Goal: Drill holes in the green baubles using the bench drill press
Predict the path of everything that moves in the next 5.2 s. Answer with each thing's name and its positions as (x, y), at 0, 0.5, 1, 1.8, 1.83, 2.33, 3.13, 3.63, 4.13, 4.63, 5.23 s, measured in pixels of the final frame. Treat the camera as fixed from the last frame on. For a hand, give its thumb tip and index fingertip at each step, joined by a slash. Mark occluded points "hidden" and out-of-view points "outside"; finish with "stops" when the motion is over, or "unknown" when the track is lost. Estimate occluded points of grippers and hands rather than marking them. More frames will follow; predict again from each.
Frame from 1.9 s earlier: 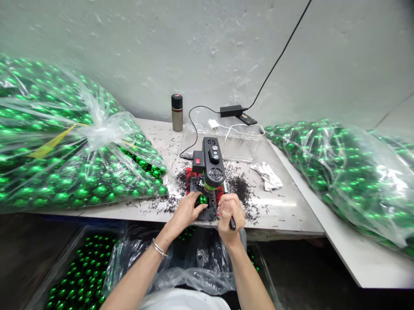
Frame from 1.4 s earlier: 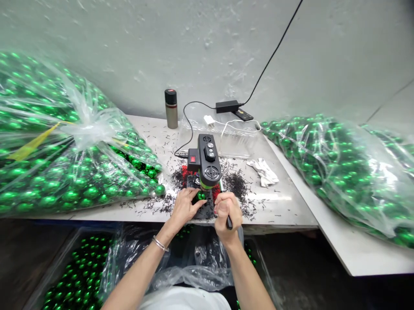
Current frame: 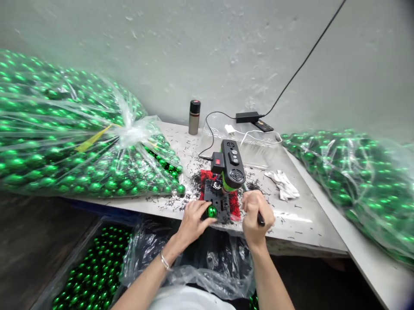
drill press lever with black grip: (258, 214) (250, 219) (250, 220) (251, 222) (251, 221) (243, 226) (259, 215) (251, 218) (250, 220) stops
shiny green bauble: (180, 189) (181, 190) (191, 182) (217, 201) (217, 201) (218, 202) (213, 208) hidden hidden hidden hidden
shiny green bauble: hidden hidden hidden hidden hidden hidden hidden hidden (183, 178) (198, 201) (202, 209)
left hand: (215, 217)/(211, 202) (179, 185)/(184, 186) (194, 183)/(194, 179) (219, 205)/(218, 195) (219, 205)/(218, 196) (221, 204)/(218, 196) (215, 216)/(213, 202) (179, 172)/(183, 172) (183, 172)/(184, 175) (202, 205)/(197, 195) (203, 215)/(203, 210)
right hand: (250, 199)/(244, 212) (245, 203)/(238, 215) (245, 204)/(237, 215) (245, 205)/(238, 216) (245, 205)/(238, 216) (240, 213)/(233, 219) (249, 200)/(244, 213) (245, 204)/(240, 218) stops

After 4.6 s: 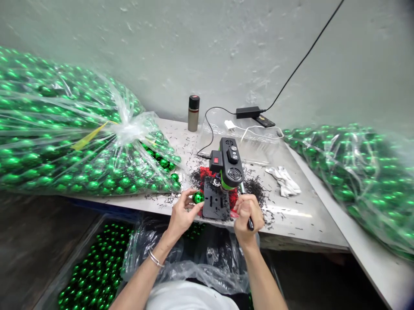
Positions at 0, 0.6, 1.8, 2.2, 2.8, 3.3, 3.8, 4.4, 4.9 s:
drill press lever with black grip: (248, 219) (249, 220) (248, 220) (248, 220) (248, 221) (243, 223) (243, 225) (260, 213) (253, 217)
shiny green bauble: (197, 198) (202, 207) (199, 201) (211, 198) (219, 197) (218, 198) (219, 198) (217, 199) hidden
shiny green bauble: (176, 186) (176, 186) (176, 186) (176, 186) (176, 186) (176, 186) (176, 186) (176, 186) (180, 179)
left hand: (201, 202)/(196, 192) (202, 212)/(202, 207) (198, 199)/(199, 193) (214, 200)/(211, 193) (222, 201)/(220, 194) (221, 202)/(220, 194) (222, 202)/(220, 194) (221, 205)/(220, 196) (183, 180)/(186, 178)
right hand: (244, 204)/(237, 217) (244, 204)/(237, 216) (244, 205)/(237, 216) (243, 205)/(236, 216) (243, 205)/(235, 215) (240, 211)/(233, 218) (241, 214)/(232, 219) (252, 197)/(245, 212) (248, 200)/(242, 215)

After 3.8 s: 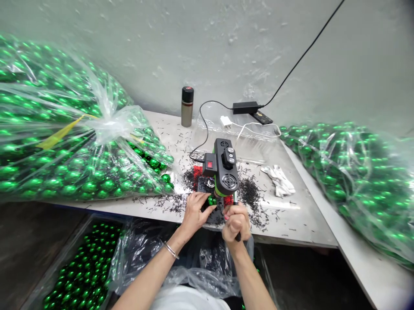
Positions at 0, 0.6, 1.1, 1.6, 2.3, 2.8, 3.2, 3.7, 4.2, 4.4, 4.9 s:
drill press lever with black grip: (237, 232) (256, 224) (248, 227) (246, 228) (251, 227) (250, 229) (244, 231) (234, 230) (252, 225) (248, 226) (247, 228)
shiny green bauble: (169, 188) (169, 188) (172, 180) (176, 172) (203, 196) (211, 202) (213, 200) (212, 200) (200, 219) (193, 247) hidden
left hand: (215, 205)/(214, 196) (214, 208)/(213, 198) (174, 182)/(178, 179) (179, 176)/(179, 167) (208, 196)/(203, 190) (214, 205)/(212, 195) (215, 204)/(215, 197) (214, 205)/(215, 197) (207, 214)/(204, 199) (181, 186)/(180, 187) (181, 180)/(180, 173)
right hand: (235, 221)/(226, 225) (249, 206)/(240, 222) (243, 208)/(236, 225) (242, 210)/(235, 226) (244, 208)/(237, 223) (243, 209)/(237, 224) (238, 216)/(231, 226) (232, 220)/(224, 223) (247, 206)/(238, 219) (243, 209)/(234, 221) (242, 210)/(235, 224)

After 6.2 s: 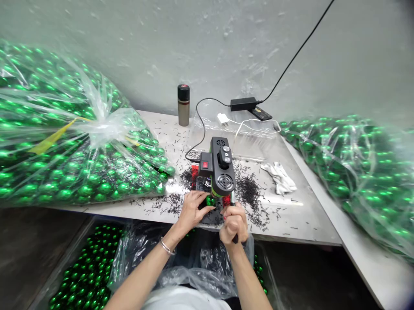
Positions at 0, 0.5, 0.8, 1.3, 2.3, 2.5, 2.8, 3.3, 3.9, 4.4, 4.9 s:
drill press lever with black grip: (235, 232) (237, 233) (246, 230) (243, 230) (241, 230) (241, 230) (241, 232) (235, 233) (254, 226) (244, 230) (243, 230)
shiny green bauble: (211, 201) (211, 201) (205, 216) hidden hidden hidden hidden hidden hidden hidden hidden
left hand: (214, 205)/(211, 195) (214, 205)/(211, 194) (205, 218)/(200, 198) (175, 172)/(176, 172) (209, 202)/(209, 193) (211, 203)/(211, 194) (214, 203)/(212, 195) (213, 204)/(212, 196) (211, 213)/(210, 201) (172, 184)/(177, 184) (173, 187)/(180, 181)
right hand: (233, 222)/(224, 226) (235, 218)/(226, 225) (242, 210)/(234, 226) (238, 213)/(231, 227) (236, 214)/(229, 225) (235, 214)/(228, 225) (235, 215)/(229, 226) (234, 222)/(224, 226) (244, 207)/(237, 224) (238, 211)/(233, 228) (238, 212)/(232, 227)

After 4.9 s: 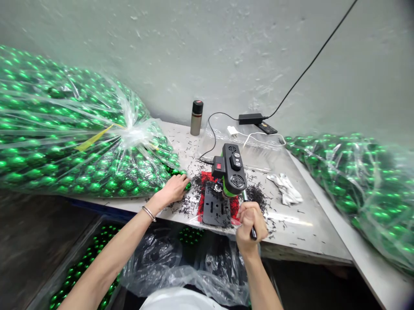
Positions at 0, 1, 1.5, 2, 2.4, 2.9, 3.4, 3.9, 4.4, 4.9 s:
drill press lever with black grip: (252, 227) (250, 228) (250, 229) (244, 231) (242, 232) (260, 222) (252, 227) (252, 228) stops
shiny green bauble: (187, 184) (205, 194) (218, 202) (220, 204) (220, 203) (216, 210) (197, 253) hidden hidden hidden
shiny green bauble: hidden (176, 190) (176, 190) (176, 190) (176, 190) (176, 190) (190, 193) (205, 195) (214, 201) (216, 204)
left hand: (183, 190)/(190, 184) (206, 194)/(204, 189) (218, 207)/(216, 197) (221, 209)/(218, 199) (221, 209)/(219, 200) (218, 219)/(215, 204) (186, 176)/(186, 177) (206, 195)/(205, 189) (215, 204)/(214, 194) (217, 208)/(218, 198)
right hand: (247, 211)/(241, 225) (246, 213)/(239, 226) (245, 212)/(239, 225) (241, 218)/(234, 226) (241, 222)/(232, 225) (253, 205)/(245, 219) (249, 211)/(241, 224) (249, 211)/(240, 223) (246, 212)/(238, 223) (246, 213)/(237, 224)

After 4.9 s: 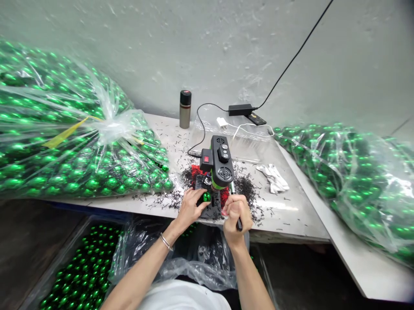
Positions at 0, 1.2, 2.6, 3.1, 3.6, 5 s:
drill press lever with black grip: (238, 220) (227, 221) (239, 219) (239, 219) (238, 220) (241, 217)
shiny green bauble: hidden hidden (172, 171) (202, 190) (209, 196) (186, 242)
left hand: (208, 201)/(208, 191) (211, 201)/(210, 192) (181, 174)/(179, 168) (207, 194)/(204, 188) (211, 201)/(210, 192) (178, 189)/(182, 181)
right hand: (234, 204)/(225, 215) (226, 212)/(220, 216) (236, 203)/(230, 217) (234, 204)/(228, 216) (233, 205)/(227, 216) (238, 201)/(231, 217)

